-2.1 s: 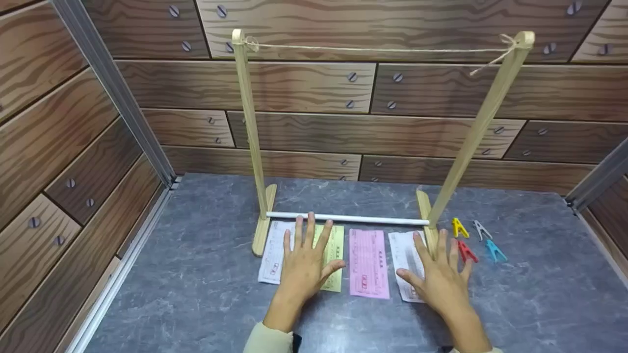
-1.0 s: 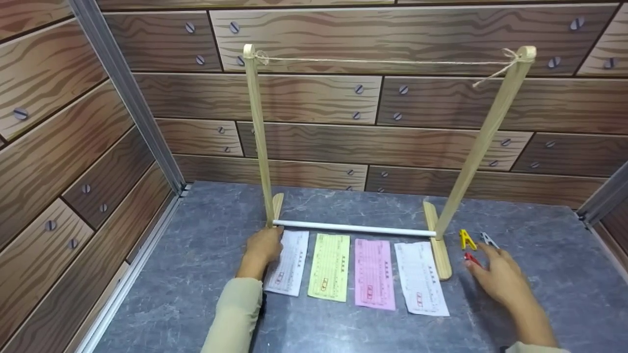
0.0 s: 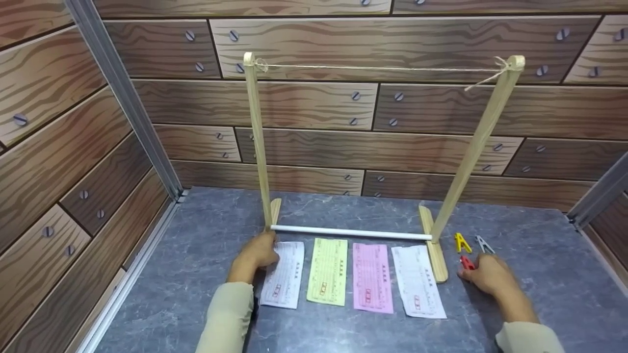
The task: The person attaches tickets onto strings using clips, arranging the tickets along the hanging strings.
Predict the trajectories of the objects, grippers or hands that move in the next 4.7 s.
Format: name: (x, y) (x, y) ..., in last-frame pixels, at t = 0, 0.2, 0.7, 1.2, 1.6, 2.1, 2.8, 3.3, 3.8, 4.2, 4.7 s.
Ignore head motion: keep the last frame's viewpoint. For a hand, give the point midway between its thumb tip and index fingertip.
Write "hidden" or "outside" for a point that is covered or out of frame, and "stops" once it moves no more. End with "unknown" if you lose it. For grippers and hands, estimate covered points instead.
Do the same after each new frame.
white paper ticket: (284, 275) (284, 275) (288, 268) (293, 261) (287, 245) (290, 226) (296, 205) (292, 165) (288, 115) stops
red clip: (467, 263) (466, 266) (458, 257) (457, 251) (460, 238) (457, 231) (454, 216) (456, 206) (456, 199) (462, 194) (453, 189)
right hand: (472, 274) (476, 276) (468, 257) (464, 239) (461, 229) (458, 226) (455, 210) (455, 203) (454, 198) (460, 197) (451, 186)

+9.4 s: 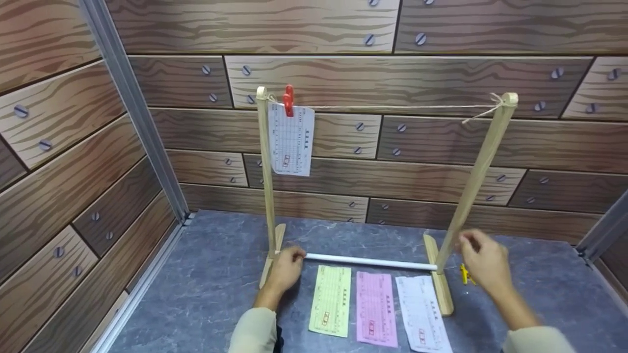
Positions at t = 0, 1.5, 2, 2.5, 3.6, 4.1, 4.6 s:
green paper ticket: (331, 300) (330, 307) (331, 302) (331, 301) (325, 267) (338, 211) (356, 164)
yellow clip: (466, 274) (469, 277) (462, 262) (463, 259) (466, 221) (445, 178) (435, 154)
left hand: (313, 257) (324, 284) (320, 282) (320, 283) (325, 241) (341, 184) (347, 142)
right hand: (465, 238) (477, 288) (474, 269) (474, 262) (473, 215) (453, 177) (443, 153)

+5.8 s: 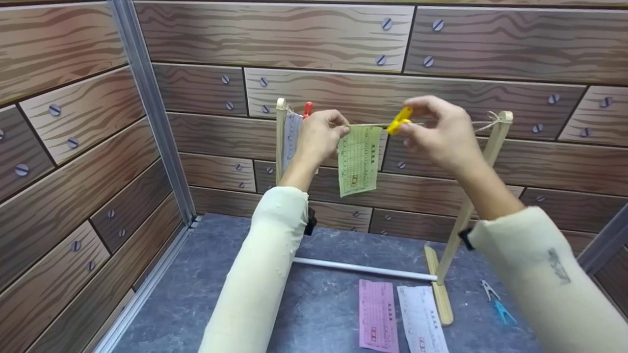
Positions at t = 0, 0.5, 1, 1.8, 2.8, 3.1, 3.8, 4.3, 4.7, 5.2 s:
yellow clip: (399, 121) (368, 115) (361, 122) (359, 126) stops
right hand: (407, 125) (378, 119) (370, 125) (368, 124) (480, 173) (495, 211) (507, 319) (510, 328) (512, 326) (519, 323)

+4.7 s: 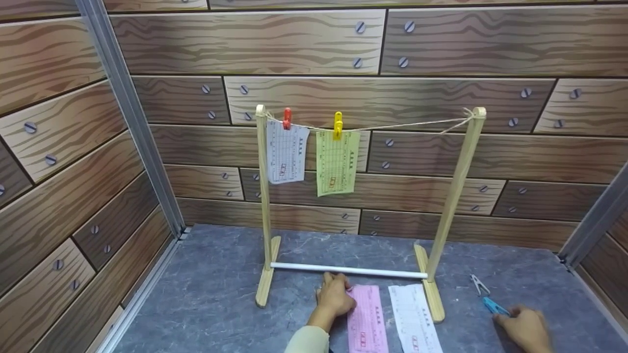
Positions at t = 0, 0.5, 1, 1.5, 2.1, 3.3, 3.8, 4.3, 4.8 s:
pink paper ticket: (367, 320) (365, 321) (363, 318) (358, 313) (358, 287) hidden (384, 208) (393, 185) (399, 164)
blue clip: (495, 307) (500, 304) (501, 305) (492, 294) (490, 277) (462, 207) (446, 183) (435, 154) (431, 139)
left hand: (357, 297) (357, 299) (355, 293) (356, 279) (360, 255) unknown
right hand: (504, 318) (510, 314) (512, 313) (506, 298) (494, 269) (462, 208) (449, 183) (437, 155) (433, 142)

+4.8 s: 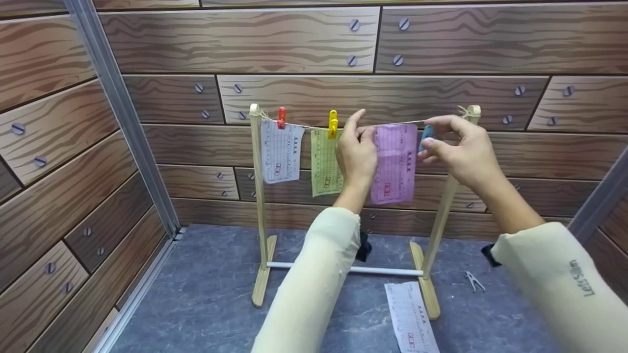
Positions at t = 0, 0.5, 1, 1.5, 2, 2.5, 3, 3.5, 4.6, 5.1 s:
pink paper ticket: (394, 164) (391, 162) (395, 163) (395, 164) (393, 162) (388, 160) (389, 169) (387, 162) (379, 164) (379, 164)
blue clip: (426, 138) (428, 131) (424, 127) (412, 124) (390, 122) (388, 129) (384, 125) stops
left hand: (375, 126) (375, 129) (376, 128) (378, 136) (377, 137) (379, 140) (378, 136) (372, 128) (372, 257) (392, 286)
right hand: (428, 141) (431, 132) (428, 128) (419, 125) (398, 118) (394, 127) (412, 133) (413, 129) (489, 211) (479, 279)

